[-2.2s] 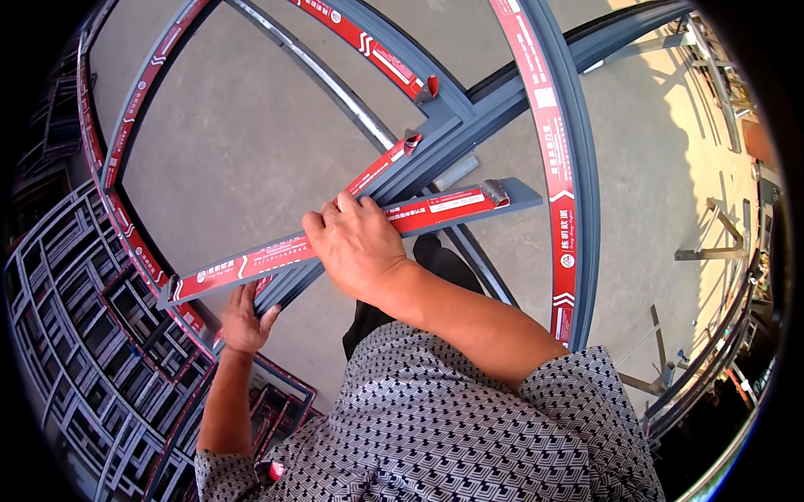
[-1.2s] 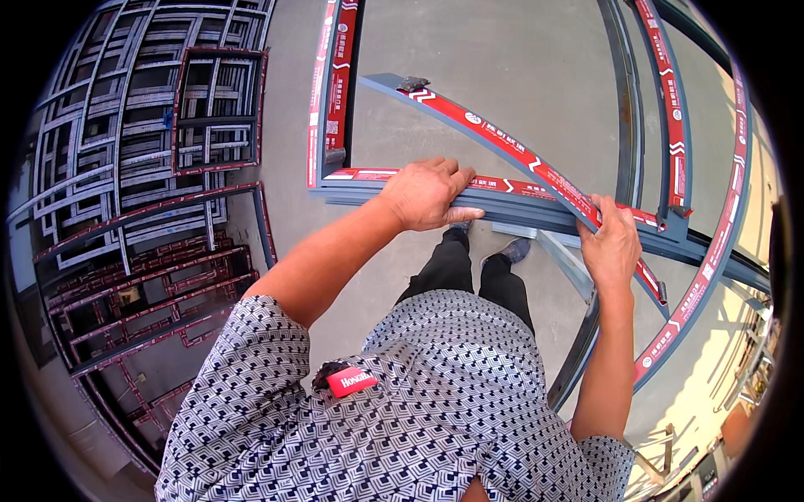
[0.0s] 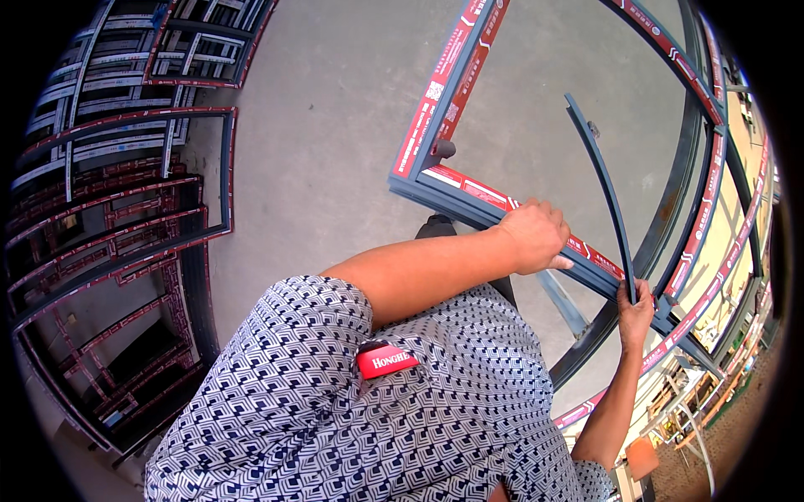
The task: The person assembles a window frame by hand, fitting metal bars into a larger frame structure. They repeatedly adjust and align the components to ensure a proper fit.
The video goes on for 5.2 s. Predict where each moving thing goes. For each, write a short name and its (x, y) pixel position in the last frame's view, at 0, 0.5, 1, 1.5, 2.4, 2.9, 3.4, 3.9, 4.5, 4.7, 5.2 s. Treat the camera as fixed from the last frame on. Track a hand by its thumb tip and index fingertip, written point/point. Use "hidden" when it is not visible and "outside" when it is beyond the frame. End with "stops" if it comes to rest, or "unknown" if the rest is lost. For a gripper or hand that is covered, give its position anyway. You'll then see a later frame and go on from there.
grey metal bar with red label film: (616, 213) (612, 219) (619, 239) (686, 177) (712, 168) (707, 122) stops
grey metal bar with red label film: (565, 241) (567, 238) (555, 233) (561, 239) (566, 241) (560, 229) (537, 216) (549, 219) (548, 227) stops
left hand: (564, 267)/(548, 233) (564, 264)/(546, 234) (551, 256)/(533, 223) (541, 251)/(526, 217) (547, 255)/(530, 220) (565, 257)/(544, 230) (572, 261)/(567, 229) (583, 270)/(584, 239) (589, 267)/(594, 245) (589, 271)/(594, 244) (589, 268)/(593, 237)
right hand: (623, 282)/(627, 290) (623, 279)/(627, 287) (614, 277)/(626, 276) (666, 217)/(675, 223) (691, 169)/(711, 170) (583, 212)/(571, 219) (456, 154)/(468, 176) (464, 156)/(477, 175) (462, 154)/(484, 176) stops

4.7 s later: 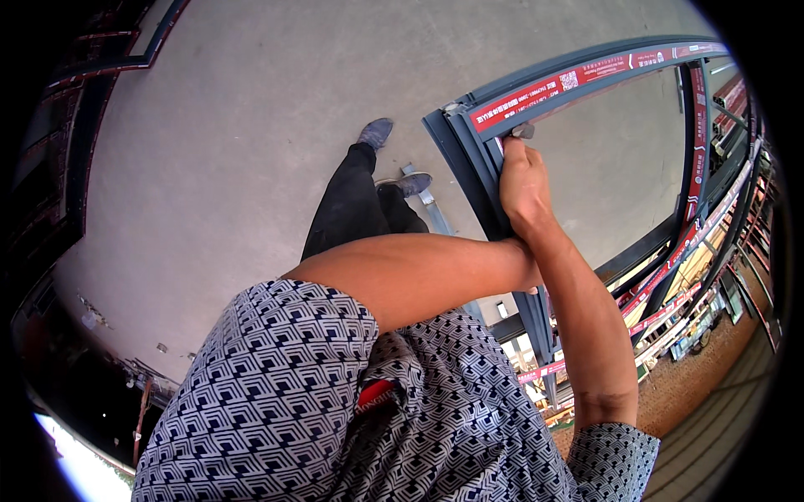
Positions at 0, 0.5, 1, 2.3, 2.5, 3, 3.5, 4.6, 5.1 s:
grey metal bar with red label film: (530, 245) (526, 245) (527, 238) (523, 231) (517, 226) (501, 229) (498, 223) (523, 259) (527, 267)
left hand: (533, 295)/(544, 273) (534, 293)/(546, 267) (533, 293)/(544, 267) (517, 263)/(514, 256) (515, 258)/(517, 250) (505, 260)/(523, 229) (487, 239)/(517, 207) (479, 231)/(507, 185) (478, 236)/(502, 184)
right hand: (512, 133)/(504, 158) (515, 136)/(505, 159) (515, 136)/(489, 152) (506, 130)/(481, 151) (503, 127)/(480, 148) (576, 234)/(563, 222) (562, 261)/(568, 245) (545, 277)/(522, 281) (542, 275)/(518, 281)

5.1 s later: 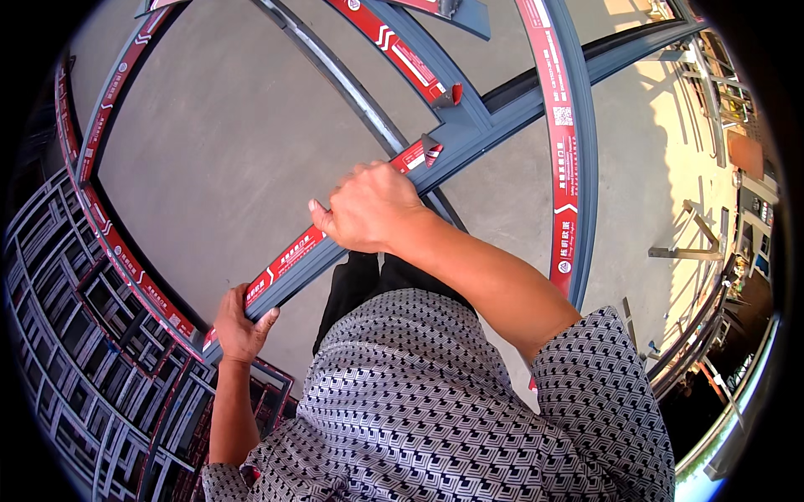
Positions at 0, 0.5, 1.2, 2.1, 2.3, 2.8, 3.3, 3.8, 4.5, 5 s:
grey metal bar with red label film: (437, 8) (437, 8) (437, 8) (437, 8) (437, 8) (437, 8) outside (290, 13) (130, 319) (117, 289)
grey metal bar with red label film: (314, 235) (291, 259) (324, 220) (371, 196) (365, 200) (313, 253) (290, 258) (267, 279) stops
left hand: (283, 310)/(247, 287) (295, 298)/(263, 277) (243, 269)/(242, 254) (263, 285)/(269, 290) (263, 286)/(269, 292) (249, 294)/(250, 304) (231, 303)/(236, 308) (234, 298)/(236, 299) (211, 371)/(214, 367) (205, 350)/(211, 351)
right hand: (318, 210)/(361, 213) (342, 184)/(379, 182) (388, 136)/(408, 142) (427, 117)/(446, 120) (422, 126)/(441, 131) (371, 160)/(380, 149) (398, 10)/outside (352, 37)/(414, 22) (182, 292)/(212, 283) (151, 272)/(177, 254)

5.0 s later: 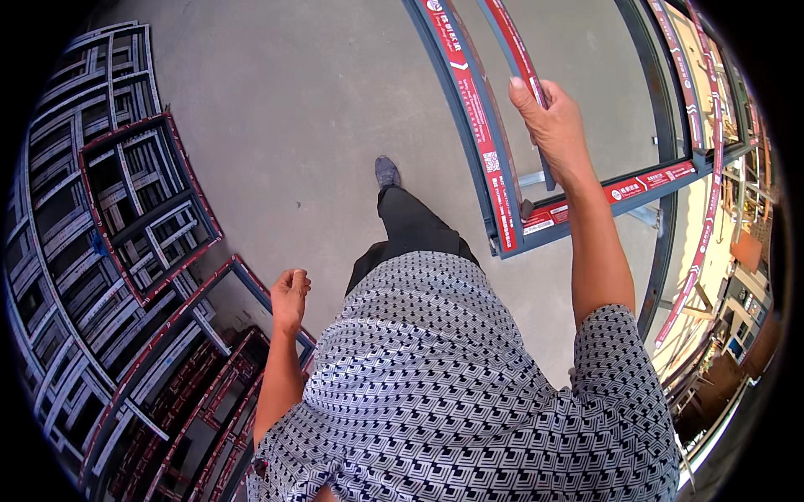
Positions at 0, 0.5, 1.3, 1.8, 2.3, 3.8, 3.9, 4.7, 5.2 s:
grey metal bar with red label film: (513, 44) outside hidden hidden hidden hidden hidden hidden hidden
left hand: (301, 269)/(307, 274) (238, 189)/(245, 197) outside outside outside unknown
right hand: (513, 82)/(519, 97) (423, 40)/(466, 54) outside unknown

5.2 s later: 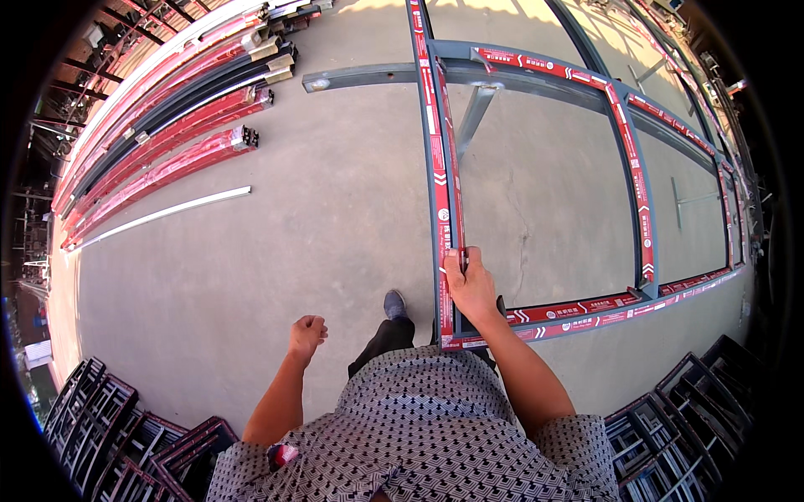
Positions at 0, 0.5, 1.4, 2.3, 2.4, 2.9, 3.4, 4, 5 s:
grey metal bar with red label film: (451, 176) (456, 205) (445, 173) (449, 170) (450, 174) (446, 185) (454, 193) (448, 219) (467, 243)
left hand: (322, 318)/(325, 322) (337, 319)/(339, 324) (454, 184)/(424, 181) (457, 181)/(433, 176) (456, 180)/(431, 175) (465, 198)/(467, 159) (467, 209)/(461, 197) (415, 217)/(449, 208) (444, 257)/(465, 247)
right hand: (452, 250)/(464, 257) (449, 248)/(461, 259) (442, 258)/(454, 263) (448, 254)/(460, 259) (447, 253)/(459, 260) (439, 251)/(450, 261) (453, 249)/(459, 254) (445, 261)/(449, 264) (501, 282)/(487, 288)

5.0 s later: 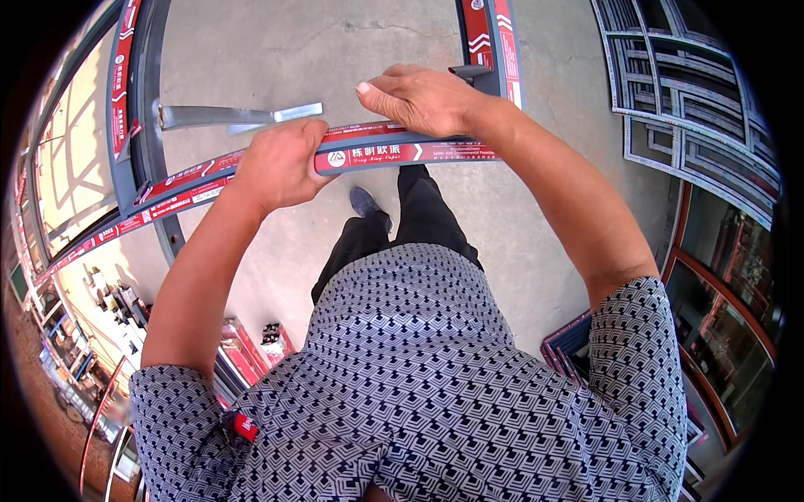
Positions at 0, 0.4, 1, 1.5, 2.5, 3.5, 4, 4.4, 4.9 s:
grey metal bar with red label film: (308, 142) (316, 142) (304, 151) (305, 154) (306, 154) (305, 159) (294, 168) (288, 170) (307, 161)
left hand: (333, 167)/(319, 138) (324, 174)/(312, 140) (336, 181)/(318, 133) (338, 186)/(316, 138) (334, 187)/(317, 137) (338, 192)/(319, 141) (344, 199)/(324, 143) (350, 201)/(330, 145) (339, 195)/(323, 141)
right hand: (354, 91)/(378, 99) (357, 118)/(388, 145) (356, 125)/(376, 151) (358, 131)/(374, 152) (355, 134)/(382, 157) (360, 139)/(382, 147) (398, 132)/(418, 156) (407, 134)/(425, 151) (387, 131)/(403, 152)

